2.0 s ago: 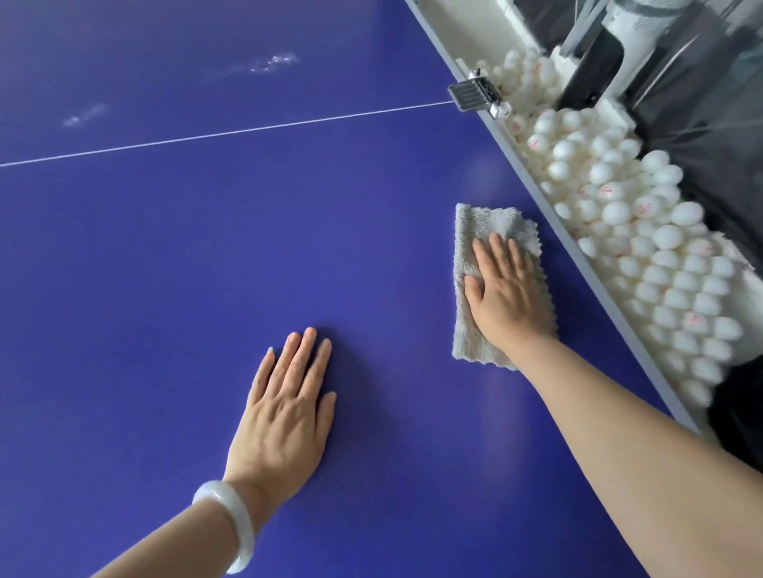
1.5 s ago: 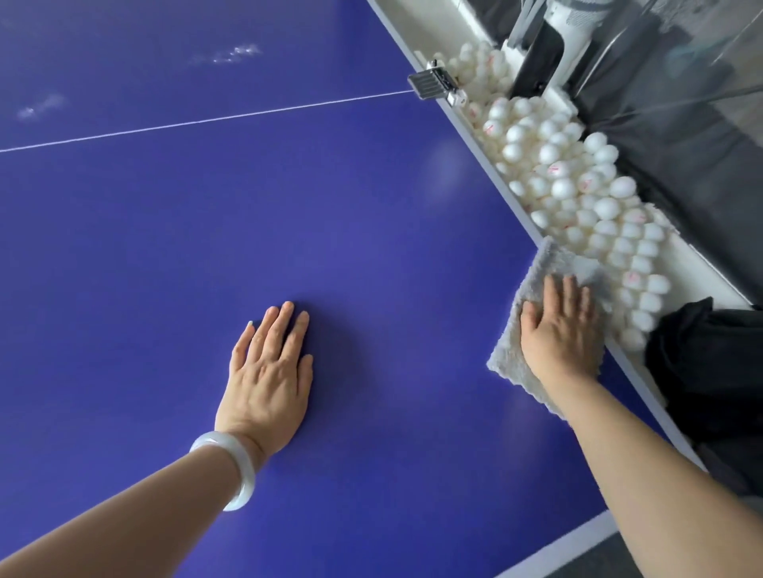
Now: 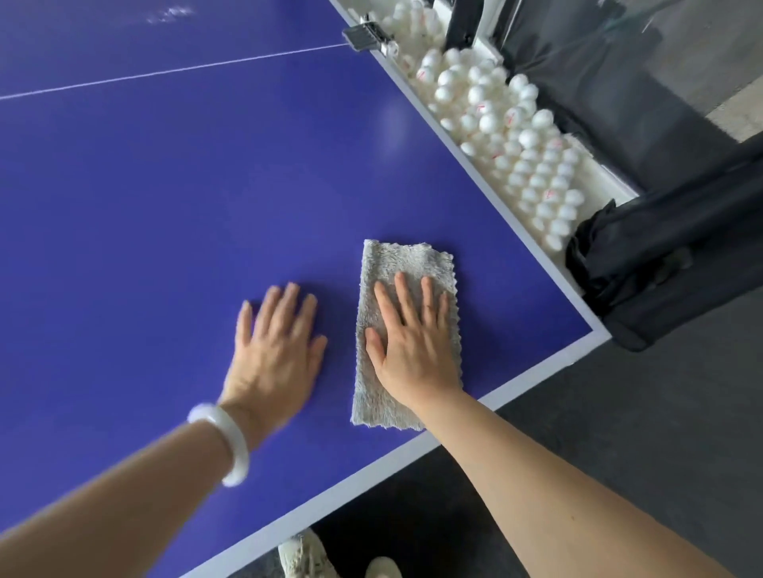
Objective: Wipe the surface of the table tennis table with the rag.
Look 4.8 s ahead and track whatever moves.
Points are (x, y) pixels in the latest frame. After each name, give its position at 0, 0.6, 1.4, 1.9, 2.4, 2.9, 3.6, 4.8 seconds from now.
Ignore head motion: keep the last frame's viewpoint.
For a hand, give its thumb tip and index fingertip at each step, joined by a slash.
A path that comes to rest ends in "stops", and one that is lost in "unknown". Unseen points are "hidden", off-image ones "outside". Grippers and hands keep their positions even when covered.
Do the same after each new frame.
gray cleaning rag: (405, 335) (531, 335) (330, 419) (340, 363) (371, 267) outside hidden hidden
left hand: (314, 336)/(300, 305) (334, 370)/(318, 326) (267, 377)/(282, 340) (21, 472)/(7, 422) (7, 485)/(1, 425) outside unknown
right hand: (373, 328)/(384, 287) (505, 311)/(524, 286) (285, 425)/(289, 365) (306, 357)/(327, 310) (351, 254)/(370, 252) outside unknown

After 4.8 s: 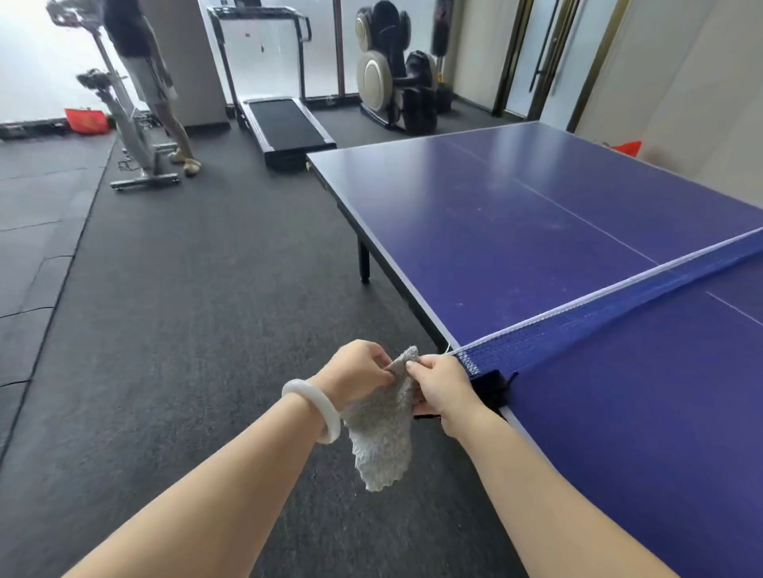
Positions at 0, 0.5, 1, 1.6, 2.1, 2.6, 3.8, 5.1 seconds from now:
gray cleaning rag: (383, 420) (357, 298) (448, 305) (476, 323) (436, 300) (444, 299) (521, 352) (482, 292)
left hand: (395, 376)/(393, 371) (351, 275)/(350, 275) (450, 288)/(450, 287) (448, 277)/(460, 280) (449, 260)/(463, 258) (453, 255)/(466, 257) (502, 263)/(514, 256) (493, 252)/(513, 252)
right hand: (407, 366)/(395, 374) (388, 286)/(378, 287) (482, 309)/(469, 315) (488, 322)/(507, 342) (446, 294)/(469, 308) (454, 289)/(473, 295) (537, 337)/(562, 354) (480, 281)/(492, 278)

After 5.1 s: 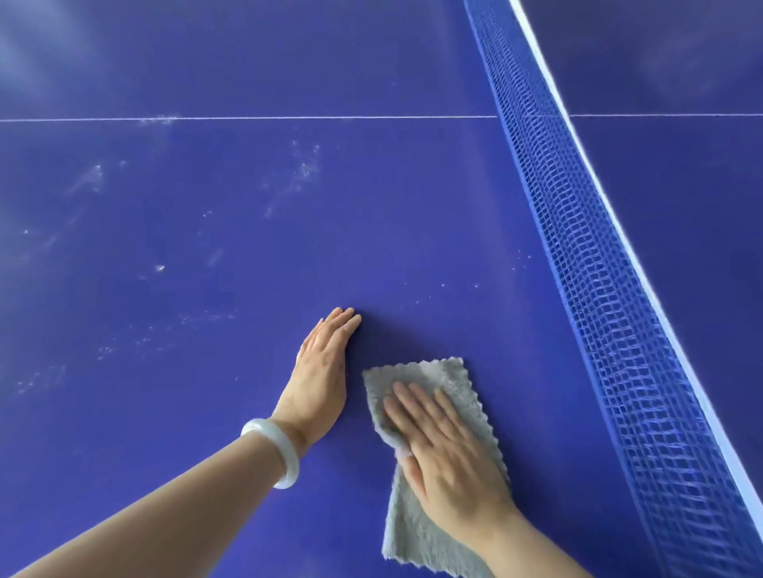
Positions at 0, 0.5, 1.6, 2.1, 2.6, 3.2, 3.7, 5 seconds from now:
gray cleaning rag: (439, 467) (508, 274) (425, 338) (484, 281) (499, 264) (484, 198) (420, 178) (422, 291)
left hand: (327, 353)/(353, 315) (334, 286)/(319, 257) (330, 289)/(320, 253) (332, 289)/(321, 261) (335, 282)/(324, 271) (368, 213)/(362, 193) (368, 215)/(363, 190) (348, 218)/(365, 197)
right hand: (401, 444)/(391, 401) (509, 233)/(519, 212) (398, 312)/(400, 275) (464, 250)/(477, 220) (480, 234)/(479, 210) (464, 174)/(465, 151) (395, 152)/(388, 133) (394, 268)/(394, 233)

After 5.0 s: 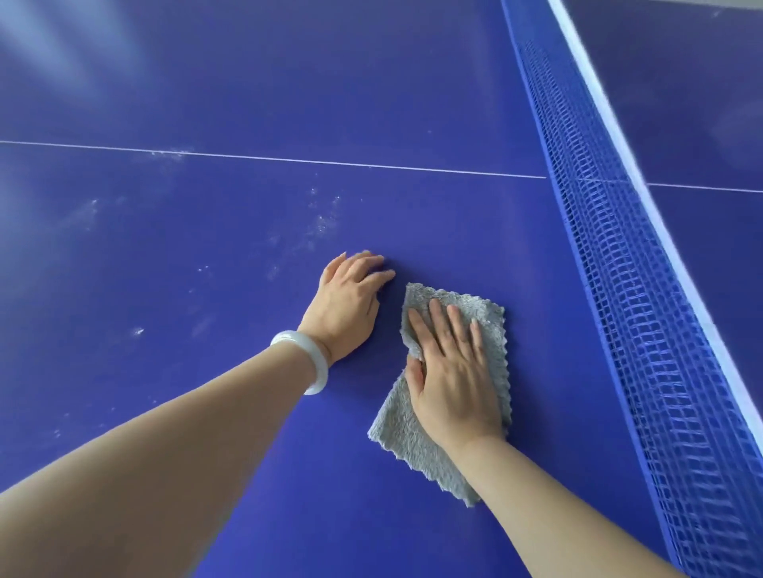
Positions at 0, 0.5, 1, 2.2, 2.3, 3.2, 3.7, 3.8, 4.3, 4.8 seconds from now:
gray cleaning rag: (446, 389) (436, 391) (366, 350) (339, 354) (341, 340) (300, 239) (257, 348) (260, 351) (266, 346) (240, 206)
left hand: (366, 288)/(389, 264) (238, 377)/(237, 334) (233, 377)/(235, 331) (356, 307)/(319, 282) (364, 301)/(323, 266) (315, 202)/(303, 175) (285, 325)/(288, 281) (288, 325)/(288, 282) (289, 316)/(301, 281) (257, 182)/(265, 156)
right hand: (415, 355)/(418, 310) (410, 353)/(417, 312) (336, 320)/(354, 280) (433, 247)/(466, 228) (435, 247)/(467, 229) (436, 255)/(467, 236) (429, 253)/(466, 235) (428, 252)/(465, 234) (340, 291)/(368, 261) (340, 290)/(370, 263)

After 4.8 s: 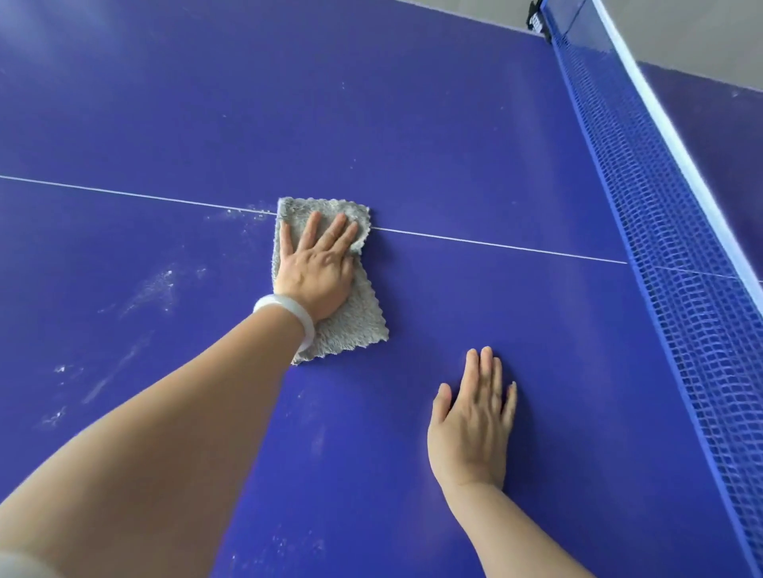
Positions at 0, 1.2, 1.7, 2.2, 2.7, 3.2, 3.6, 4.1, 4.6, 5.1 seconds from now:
gray cleaning rag: (327, 279) (312, 522) outside outside outside outside outside outside outside outside
left hand: (351, 256)/(355, 224) (336, 482)/(331, 416) (216, 530)/(197, 459) outside/(335, 548) outside/(227, 551) outside outside outside outside outside
right hand: (447, 386)/(476, 355) (449, 385)/(477, 353) (451, 393)/(472, 356) (466, 554)/(486, 500) (459, 554)/(485, 500) (460, 557)/(484, 502) (460, 552)/(486, 500) outside outside outside

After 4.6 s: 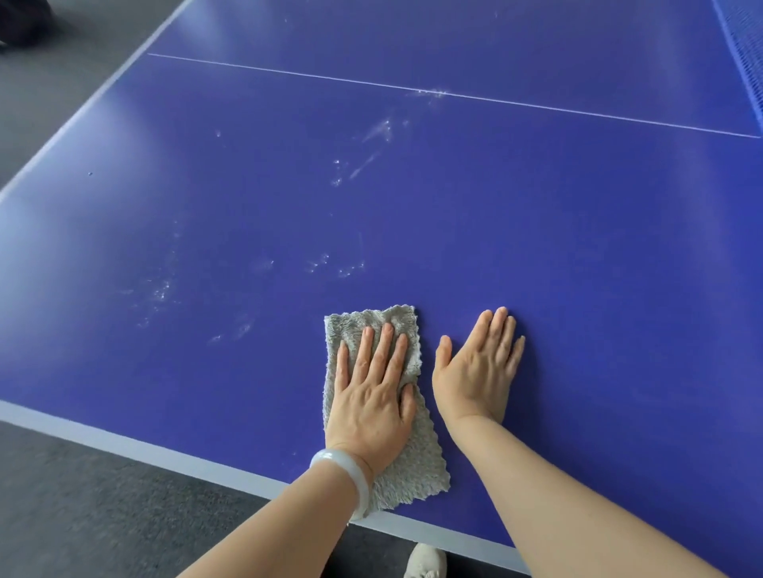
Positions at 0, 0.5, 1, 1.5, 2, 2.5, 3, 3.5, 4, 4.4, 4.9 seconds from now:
gray cleaning rag: (381, 409) (267, 403) (279, 364) (330, 292) (330, 293) (319, 273) (343, 288) (344, 241) (349, 211) (362, 206) (440, 141)
left hand: (407, 383)/(400, 334) (293, 375)/(284, 328) (304, 337)/(301, 295) (354, 274)/(365, 241) (357, 279)/(366, 245) (345, 262)/(363, 232) (376, 283)/(397, 250) (370, 228)/(380, 199) (375, 199)/(386, 170) (386, 208)/(402, 177) (463, 125)/(471, 103)
right hand: (448, 341)/(491, 316) (453, 340)/(494, 319) (456, 338)/(494, 317) (460, 336)/(493, 317) (458, 335)/(487, 325) (431, 219)/(461, 209) (430, 218)/(462, 211) (427, 221)/(460, 212) (446, 216)/(467, 204) (451, 168)/(473, 158) (451, 145)/(471, 152)

